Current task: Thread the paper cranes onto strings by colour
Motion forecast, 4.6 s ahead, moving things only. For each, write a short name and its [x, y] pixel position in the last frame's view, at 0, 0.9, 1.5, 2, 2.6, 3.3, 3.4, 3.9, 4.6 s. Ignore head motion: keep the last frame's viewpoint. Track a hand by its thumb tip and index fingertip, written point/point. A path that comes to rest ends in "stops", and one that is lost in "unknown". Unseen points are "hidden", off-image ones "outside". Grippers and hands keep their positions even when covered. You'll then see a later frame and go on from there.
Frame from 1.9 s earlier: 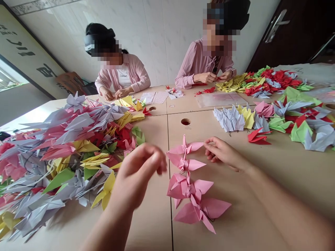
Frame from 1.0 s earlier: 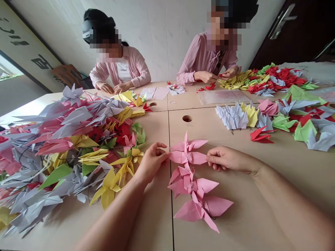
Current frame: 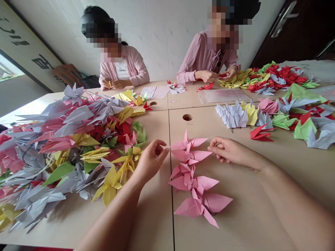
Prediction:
string of pink paper cranes: [193, 181] [189, 187] [189, 185] [192, 180] [193, 178] stops
left hand: [169, 149]/[166, 149] [179, 165]/[175, 164] [186, 164]/[184, 159] [181, 167]/[180, 163] [180, 157]/[175, 164] [175, 161]/[175, 164] [174, 158]/[175, 161] [172, 152]/[170, 150] [175, 163]/[188, 159]
right hand: [206, 148]/[212, 152] [197, 185]/[192, 185] [195, 159]/[204, 168] [198, 151]/[202, 158] [194, 153]/[205, 161] [194, 156]/[204, 164] [194, 156]/[205, 165] stops

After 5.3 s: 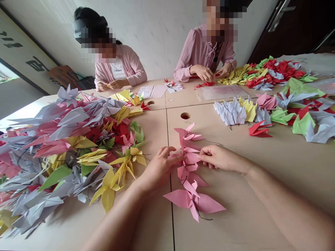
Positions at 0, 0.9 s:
left hand: [174, 162]/[187, 158] [170, 159]/[180, 155]

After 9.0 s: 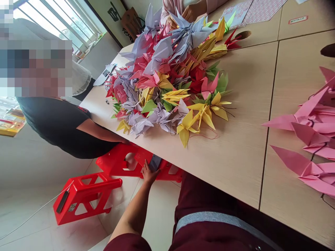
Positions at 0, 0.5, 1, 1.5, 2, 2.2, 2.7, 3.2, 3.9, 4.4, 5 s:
string of pink paper cranes: hidden hidden [333, 139] [326, 140] [328, 135] [327, 136] outside [331, 138] outside outside outside
left hand: [160, 169]/[145, 159] [140, 162]/[126, 156] [234, 162]/[241, 139] [330, 98]/[298, 97] [319, 103]/[297, 97] [313, 100]/[295, 93] [310, 98]/[297, 89] [305, 82]/[300, 87] [326, 104]/[322, 92] outside outside

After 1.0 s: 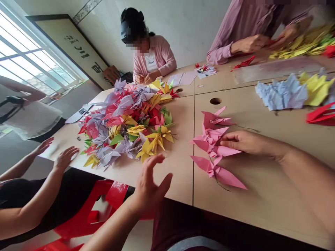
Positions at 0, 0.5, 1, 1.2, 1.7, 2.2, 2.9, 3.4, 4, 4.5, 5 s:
string of pink paper cranes: [214, 148] [212, 149] [211, 146] [211, 146] [211, 147] [210, 147] [207, 143] [210, 142] [211, 138] [210, 140] [209, 147]
left hand: [167, 172]/[161, 155] [203, 128]/[200, 127] [201, 131]/[199, 127] [198, 130]/[196, 125] [196, 129]/[195, 124] [193, 121]/[196, 123] [200, 131]/[201, 125] [201, 126]/[204, 125] [208, 130]/[209, 134] [190, 117]/[196, 124] [195, 119]/[200, 118]
right hand: [218, 143]/[221, 149] [219, 128]/[224, 139] [223, 130]/[228, 137] [223, 134]/[229, 139] [225, 127]/[231, 135] [221, 126]/[224, 135] [217, 125]/[219, 134] [214, 130]/[211, 135] [217, 124]/[216, 131] [214, 129]/[213, 137] [220, 129]/[216, 121]

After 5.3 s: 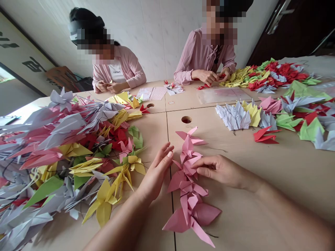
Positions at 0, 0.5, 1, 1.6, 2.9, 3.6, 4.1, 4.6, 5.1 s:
string of pink paper cranes: [189, 185] [195, 191] [195, 192] [190, 201] [183, 196] [184, 195] [180, 209] [181, 205] [181, 157]
single pink paper crane: hidden hidden [188, 145] [174, 152] [171, 152] [180, 145] [175, 147] [176, 148] [166, 134]
left hand: [170, 152]/[171, 144] [181, 162]/[185, 151] [179, 156]/[183, 158] [170, 157]/[170, 148] [171, 153]/[169, 149] [175, 153]/[170, 144] [179, 165]/[174, 145] [173, 158]/[172, 147] [180, 165]/[180, 162]
right hand: [195, 172]/[187, 170] [202, 150]/[195, 141] [198, 157]/[191, 159] [198, 165]/[186, 166] [183, 155]/[178, 143] [180, 155]/[178, 149] unknown

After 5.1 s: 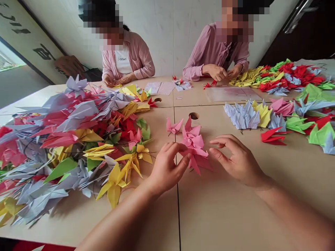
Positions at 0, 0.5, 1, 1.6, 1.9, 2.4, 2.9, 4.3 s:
string of pink paper cranes: [194, 145] [197, 148] [195, 146] [200, 144] [199, 142] [196, 144] [195, 143] [208, 148]
left hand: [189, 155]/[188, 153] [189, 150]/[188, 152] [182, 145]/[180, 142] [194, 170]/[203, 155] [198, 160]/[196, 158] [193, 155]/[180, 132] [193, 154]/[188, 151] [198, 166]/[200, 162]
right hand: [211, 150]/[209, 145] [202, 162]/[205, 167] [206, 151]/[200, 138] [204, 158]/[204, 159] [200, 162]/[201, 162] [199, 166]/[196, 162] [204, 159]/[199, 158] [213, 157]/[205, 158]

